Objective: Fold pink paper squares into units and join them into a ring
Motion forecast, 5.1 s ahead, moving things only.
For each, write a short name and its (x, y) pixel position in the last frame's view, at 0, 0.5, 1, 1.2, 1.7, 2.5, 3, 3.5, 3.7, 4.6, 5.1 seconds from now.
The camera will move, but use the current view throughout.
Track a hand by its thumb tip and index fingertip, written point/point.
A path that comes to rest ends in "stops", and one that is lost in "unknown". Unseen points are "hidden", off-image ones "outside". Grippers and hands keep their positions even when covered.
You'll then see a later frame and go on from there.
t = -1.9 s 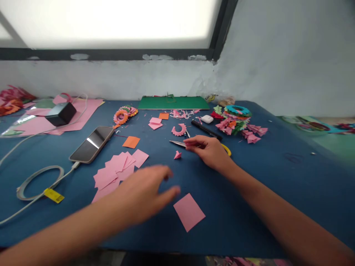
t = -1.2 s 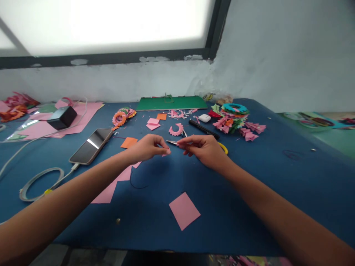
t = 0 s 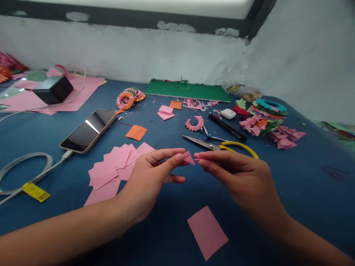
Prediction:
pink folded paper unit: (188, 158) (193, 162) (198, 166) (198, 167) (200, 168) (217, 202) (216, 209) (211, 212) (211, 210) (214, 209) (216, 209)
pink folded paper unit: (198, 158) (197, 163) (201, 165) (201, 166) (204, 168) (220, 207) (218, 212) (214, 215) (215, 213) (217, 212) (218, 212)
left hand: (187, 153)/(189, 152) (193, 162)/(194, 158) (198, 170)/(204, 164) (198, 170)/(204, 165) (196, 169)/(204, 167) (203, 197)/(222, 206) (210, 206)/(221, 209) (201, 206)/(221, 215) (198, 205)/(219, 208) (199, 208)/(219, 218) (198, 203)/(214, 207)
right hand: (199, 163)/(198, 156) (196, 171)/(198, 164) (198, 175)/(204, 167) (197, 175)/(203, 165) (199, 176)/(199, 159) (244, 213)/(212, 204) (237, 213)/(213, 208) (235, 217)/(210, 213) (223, 205)/(213, 211) (231, 208)/(210, 212) (223, 201)/(209, 198)

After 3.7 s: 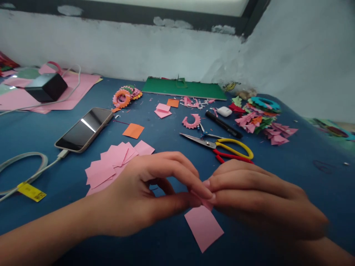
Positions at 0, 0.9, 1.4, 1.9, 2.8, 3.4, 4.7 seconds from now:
pink folded paper unit: (205, 202) (208, 202) (209, 201) (208, 210) (190, 210) (189, 169) (195, 167)
pink folded paper unit: (209, 206) (211, 205) (212, 204) (212, 214) (192, 213) (192, 171) (198, 165)
left hand: (193, 199)/(213, 201) (194, 202)/(212, 210) (193, 198)/(208, 200) (193, 208)/(217, 206) (192, 198)/(195, 192) (186, 175)/(186, 181) (191, 172)/(201, 175)
right hand: (217, 198)/(207, 204) (224, 200)/(205, 205) (217, 194)/(204, 192) (213, 205)/(206, 208) (197, 201)/(191, 204) (195, 171)/(193, 185) (193, 169)/(191, 188)

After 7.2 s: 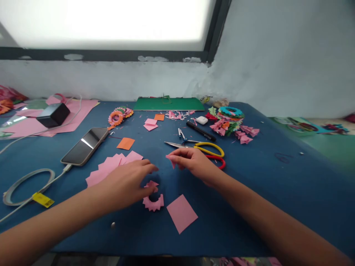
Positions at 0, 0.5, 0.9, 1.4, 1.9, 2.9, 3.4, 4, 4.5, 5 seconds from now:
pink folded paper unit: (171, 159) (163, 168) (167, 157) hidden hidden (166, 161) (166, 162) stops
pink folded paper unit: (173, 162) (166, 169) (170, 158) hidden hidden (168, 162) (168, 163) (169, 163) (171, 172) (170, 169)
partial pink origami ring: (153, 197) (156, 185) (159, 166) (159, 170) (159, 169) (157, 171) (161, 172) (160, 172) (159, 176) (158, 177)
left hand: (157, 187)/(159, 176) (156, 172)/(159, 171) (162, 161)/(169, 155) (164, 164)/(169, 158) (163, 166)/(166, 159) (162, 168)/(167, 158) (163, 170)/(168, 164) (162, 169)/(167, 160) (163, 173)/(167, 162) (166, 174)/(166, 162)
right hand: (169, 156)/(168, 159) (164, 169)/(163, 169) (169, 159)/(167, 157) (169, 161)/(167, 159) (166, 166)/(166, 161) (166, 167)/(169, 163) (166, 169)/(173, 167) (166, 168)/(173, 166) (167, 173)/(174, 170) (167, 169)/(174, 171)

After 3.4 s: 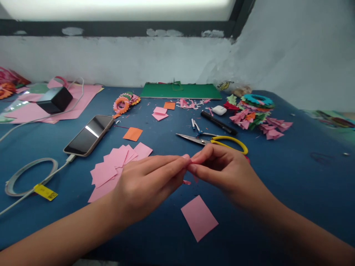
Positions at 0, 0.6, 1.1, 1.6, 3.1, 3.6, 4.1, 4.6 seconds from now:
pink folded paper unit: (187, 160) (188, 160) (189, 165) (188, 163) (190, 169) (186, 176) (189, 197) (191, 203)
pink folded paper unit: (189, 161) (190, 161) (193, 173) (192, 169) (193, 177) (189, 181) (193, 204) (194, 209)
partial pink origami ring: (184, 176) (183, 175) (182, 180) (182, 181) (182, 184) (179, 163) (187, 176) (187, 178)
left hand: (182, 170)/(190, 163) (181, 169)/(188, 157) (183, 173)/(187, 160) (185, 175)/(186, 160) (184, 178)/(189, 167) (179, 176)/(184, 182) (179, 199)/(190, 202) (174, 208)/(190, 209)
right hand: (187, 169)/(195, 166) (187, 168)/(196, 165) (188, 174)/(196, 171) (188, 169)/(198, 172) (187, 178)/(193, 166) (190, 179)/(184, 179) (207, 201)/(187, 198) (214, 208)/(189, 204)

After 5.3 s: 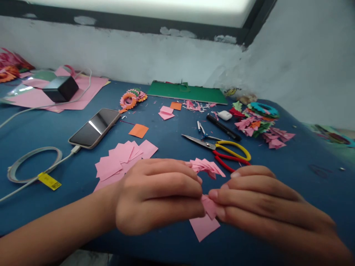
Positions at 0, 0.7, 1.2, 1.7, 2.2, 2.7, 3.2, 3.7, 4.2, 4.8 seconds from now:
pink folded paper unit: (208, 205) (210, 194) (207, 195) (208, 193) (210, 199) hidden hidden hidden hidden hidden
pink folded paper unit: (212, 211) (218, 197) (211, 200) (212, 199) (215, 205) hidden hidden hidden hidden hidden
partial pink origami ring: (205, 181) (200, 180) (198, 178) (197, 173) (200, 176) (186, 194) (183, 197) (181, 195) (180, 198) (178, 203)
left hand: (192, 207)/(205, 212) (193, 193)/(200, 194) (187, 197)/(204, 195) (188, 200)/(204, 201) (196, 202)/(204, 206) (184, 212)/(185, 211) (183, 214)/(181, 212) (184, 215)/(179, 213) (182, 221)/(180, 217) (186, 242)/(181, 225)
right hand: (241, 215)/(213, 215) (219, 191)/(210, 185) (212, 193)/(202, 187) (214, 190)/(206, 190) (224, 200)/(214, 202) (199, 203)/(193, 206) (200, 212)/(192, 212) (198, 208)/(190, 212) (196, 210)/(189, 213) (198, 216)/(193, 224)

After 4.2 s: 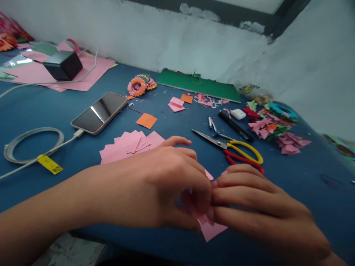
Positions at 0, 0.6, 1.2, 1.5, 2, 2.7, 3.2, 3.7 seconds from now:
partial pink origami ring: (199, 199) (197, 205) (195, 210) (196, 205) (197, 206) (198, 199) (192, 204) (184, 209)
left hand: (200, 224)/(200, 220) (208, 249)/(202, 230) (207, 248)/(204, 232) (204, 240)/(199, 228) (204, 241)/(205, 230) (200, 221)/(200, 218) (194, 217)/(196, 224) (184, 219)/(178, 223)
right hand: (222, 216)/(208, 216) (231, 226)/(215, 230) (226, 225)/(213, 230) (226, 227)/(213, 231) (226, 222)/(211, 226) (210, 224)/(212, 220) (215, 237)/(198, 220) (198, 230)/(192, 225)

